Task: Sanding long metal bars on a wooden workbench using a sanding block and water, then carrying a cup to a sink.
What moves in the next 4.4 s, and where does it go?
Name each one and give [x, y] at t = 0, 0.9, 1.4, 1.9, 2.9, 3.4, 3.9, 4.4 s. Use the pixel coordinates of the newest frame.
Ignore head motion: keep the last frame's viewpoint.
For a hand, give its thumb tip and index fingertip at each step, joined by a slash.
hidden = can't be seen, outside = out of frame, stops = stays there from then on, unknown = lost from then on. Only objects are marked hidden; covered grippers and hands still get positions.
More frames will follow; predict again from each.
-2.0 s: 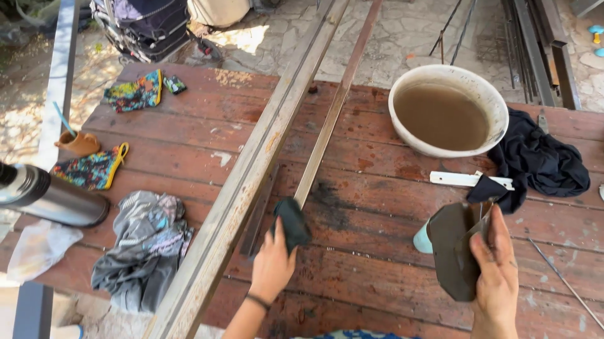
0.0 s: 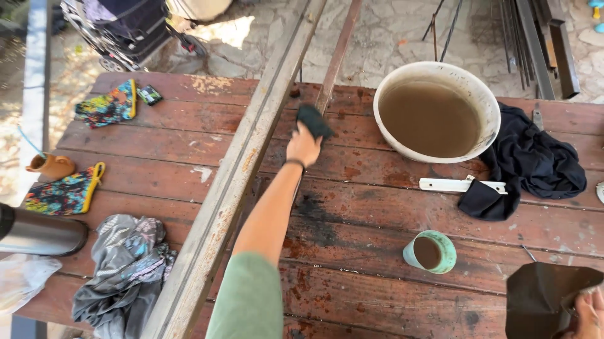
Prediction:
dark green rag: [314, 121] [235, 335] [238, 330] [239, 331] stops
dark sandpaper sheet: [549, 301] [446, 230] [447, 221] [458, 239] [446, 240] [440, 240] [442, 230] [467, 223]
left hand: [321, 138]/[298, 123] outside/[212, 332] outside/[219, 328] outside/[222, 331] outside/[222, 335] stops
right hand: [577, 308]/[573, 293] [453, 214]/[478, 199] [442, 218]/[489, 197] [480, 262]/[514, 225] [430, 239]/[428, 240] [462, 236]/[449, 230] [442, 237]/[465, 222] [481, 217]/[482, 206]

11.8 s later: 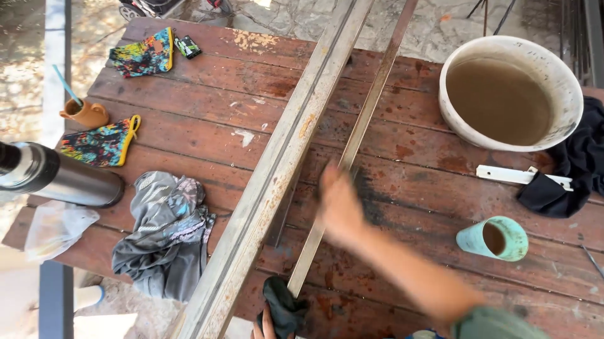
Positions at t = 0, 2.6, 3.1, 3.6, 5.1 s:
dark green rag: [282, 305] hidden hidden [299, 270] [364, 107]
dark sandpaper sheet: [334, 186] [325, 208] [393, 37] [378, 182] outside
right hand: [318, 203]/[328, 166] [285, 236]/[293, 199] [378, 47]/[400, 23] [368, 206]/[391, 170] outside

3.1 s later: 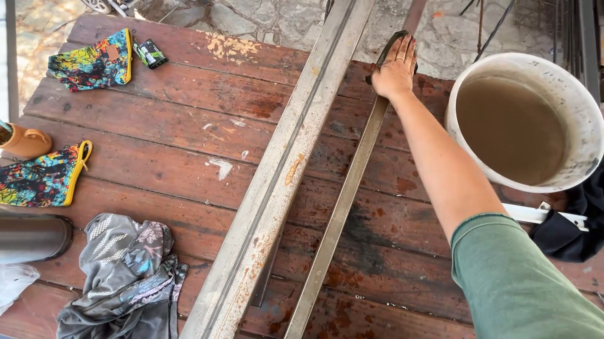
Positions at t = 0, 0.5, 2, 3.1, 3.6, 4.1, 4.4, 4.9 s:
dark green rag: hidden [283, 334] [358, 141] outside outside stops
dark sandpaper sheet: [393, 55] [380, 258] outside [572, 323] [536, 292] [516, 285] [516, 266] [486, 263]
right hand: [374, 66]/[401, 38] [367, 283]/[398, 251] outside [557, 316]/[528, 295] [545, 291]/[535, 267] [512, 280]/[522, 266] [542, 255]/[528, 245] [498, 271]/[489, 270]

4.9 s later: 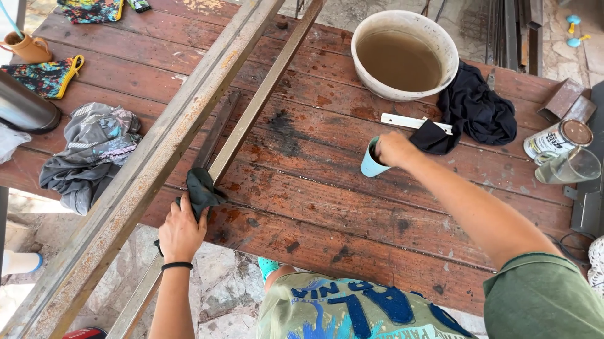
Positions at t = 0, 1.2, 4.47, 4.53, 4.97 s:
dark green rag: [202, 191] [203, 191] hidden [220, 222] [212, 215]
dark sandpaper sheet: [376, 151] [405, 134] [253, 81] [271, 64] [230, 120]
right hand: [383, 155]/[379, 157] [421, 117]/[420, 110] [235, 85]/[248, 57] [269, 59]/[282, 37] [218, 127]/[224, 109]

